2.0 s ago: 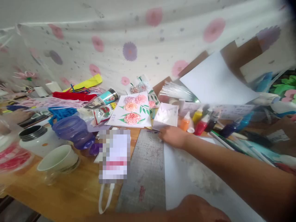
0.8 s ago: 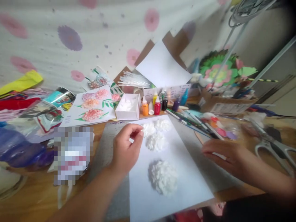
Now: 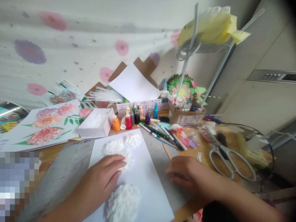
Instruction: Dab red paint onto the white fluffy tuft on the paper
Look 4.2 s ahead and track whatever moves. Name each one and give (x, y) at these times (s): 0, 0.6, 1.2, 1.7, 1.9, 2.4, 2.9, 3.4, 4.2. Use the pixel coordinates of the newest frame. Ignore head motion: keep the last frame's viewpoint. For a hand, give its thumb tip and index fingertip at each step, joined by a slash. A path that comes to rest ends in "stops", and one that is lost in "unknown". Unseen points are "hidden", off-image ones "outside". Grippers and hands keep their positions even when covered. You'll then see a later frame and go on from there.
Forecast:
white-handled brush with red bristles: hidden (185, 141) (178, 136) (133, 187) (124, 189) (125, 191) (128, 187) (127, 190) (123, 196)
left hand: (118, 172)/(126, 166) (114, 168)/(117, 166) (110, 164)/(116, 166) (114, 167)/(120, 169) (115, 169)/(120, 170) (114, 176)/(119, 178) (114, 180)/(116, 185) stops
right hand: (172, 179)/(168, 179) (181, 143)/(186, 146) (185, 139)/(184, 138) (141, 175)/(143, 177) (125, 188)/(125, 183) (122, 196)/(123, 197) (124, 199)/(126, 202) (124, 196)/(125, 200) (122, 201)/(124, 207)

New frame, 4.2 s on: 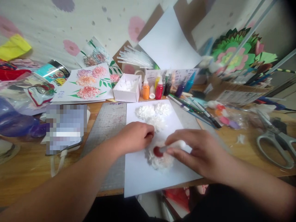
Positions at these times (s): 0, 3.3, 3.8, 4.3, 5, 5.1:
white-handled brush with red bristles: (171, 147) (190, 143) (177, 137) (187, 132) (173, 138) (175, 146)
small color palette with clear lid: hidden (178, 134) (162, 133) (164, 131) (156, 126) (153, 130)
left hand: (150, 137)/(150, 141) (162, 135)/(169, 122) (159, 129)/(163, 118) (163, 144)/(166, 112) (154, 120)/(163, 113) (154, 119)/(162, 112)
right hand: (171, 151)/(173, 156) (175, 141)/(175, 115) (162, 146)/(154, 123) (163, 150)/(159, 116) (167, 139)/(154, 123) (167, 139)/(154, 126)

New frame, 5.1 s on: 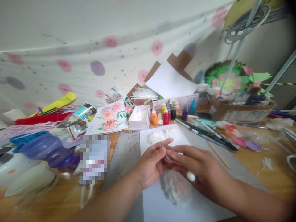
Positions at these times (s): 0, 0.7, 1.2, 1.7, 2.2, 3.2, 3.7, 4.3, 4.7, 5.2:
white-handled brush with red bristles: (187, 173) (184, 175) (205, 140) (207, 164) (201, 171) (198, 180) (203, 179) (199, 178) (199, 173) (187, 180)
small color palette with clear lid: (166, 157) (171, 155) (167, 166) (174, 170) (173, 170) (172, 174) (174, 176) (173, 172) (171, 169) (168, 166)
left hand: (165, 148)/(172, 139) (165, 145)/(170, 137) (167, 149)/(180, 153) (173, 174)/(177, 144) (173, 180)/(176, 145) (174, 184)/(177, 150) (174, 185)/(178, 151) (173, 187)/(177, 150) (172, 183)/(174, 147) (169, 177)/(171, 144)
right hand: (180, 166)/(166, 154) (182, 162)/(173, 154) (193, 137)/(190, 139) (208, 163)/(202, 171) (187, 176)/(185, 176) (191, 185)/(186, 188) (191, 181)/(186, 183) (189, 180)/(185, 184) (189, 180)/(188, 182) (183, 188)/(185, 188)

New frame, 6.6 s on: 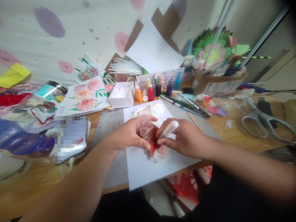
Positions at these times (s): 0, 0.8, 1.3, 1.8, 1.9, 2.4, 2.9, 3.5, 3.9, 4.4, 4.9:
white-handled brush with red bristles: (166, 134) (172, 126) (172, 127) (170, 133) (166, 135) (169, 121) (175, 134) (175, 125) (164, 132) (170, 129) (174, 118)
small color palette with clear lid: (151, 139) (151, 138) (152, 138) (147, 133) (147, 132) (146, 133) (147, 135) (149, 137) (148, 138) (150, 140) (148, 134)
left hand: (150, 150)/(157, 121) (150, 148)/(155, 119) (150, 151)/(156, 120) (146, 142)/(151, 115) (146, 142)/(151, 115) (147, 142)/(151, 115) (146, 143)/(153, 116) (147, 147)/(155, 117) (149, 152)/(156, 120) (148, 157)/(157, 121) (147, 152)/(155, 119)
right hand: (160, 141)/(159, 141) (161, 137)/(161, 138) (161, 138)/(160, 138) (162, 143)/(161, 145) (161, 145)/(159, 145) (160, 135)/(163, 138) (168, 145)/(169, 152) (164, 133)/(163, 136) (159, 138)/(162, 145) (159, 136)/(160, 141) (160, 129)/(160, 135)

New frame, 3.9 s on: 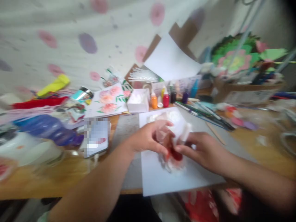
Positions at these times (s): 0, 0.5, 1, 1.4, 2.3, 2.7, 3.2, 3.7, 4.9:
white-handled brush with red bristles: (182, 141) (189, 138) (195, 128) (192, 133) (180, 144) (188, 148) (200, 150) (191, 137) (189, 146)
small color palette with clear lid: (166, 145) (168, 147) (166, 141) (164, 138) (161, 132) (161, 136) (169, 142) (173, 144) (167, 136)
white paper sheet with fluffy tufts: (171, 148) (171, 148) (171, 148) (171, 148) (171, 148) (174, 146) (178, 147) stops
left hand: (168, 159)/(174, 127) (167, 164)/(175, 129) (166, 158)/(173, 126) (164, 145)/(169, 120) (162, 134)/(164, 116) (163, 139)/(167, 118) (170, 152)/(173, 124) (174, 158)/(176, 126) (167, 144)/(169, 118)
right hand: (177, 146)/(180, 153) (177, 144)/(178, 149) (179, 137)/(178, 143) (182, 143)/(185, 150) (171, 155)/(169, 156) (183, 155)/(184, 157) (196, 155)/(194, 156) (185, 144)/(186, 146) (185, 151)/(183, 151)

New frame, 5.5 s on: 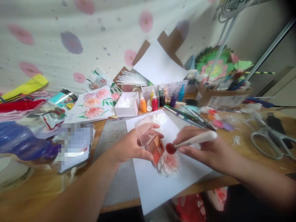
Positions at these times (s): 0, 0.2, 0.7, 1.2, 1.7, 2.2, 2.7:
white-handled brush with red bristles: (191, 141) (179, 145) (188, 146) (178, 152) (178, 156) (181, 162) (186, 150)
left hand: (154, 160)/(158, 127) (157, 166)/(161, 130) (157, 165)/(161, 130) (158, 166)/(162, 131) (156, 162)/(160, 128) (155, 158)/(158, 127) (153, 155)/(157, 126)
right hand: (178, 149)/(175, 147) (169, 153)/(166, 150) (178, 154)/(175, 155) (174, 158)/(173, 159) (178, 162)/(174, 163) (181, 166)/(177, 167) (182, 154)/(181, 156)

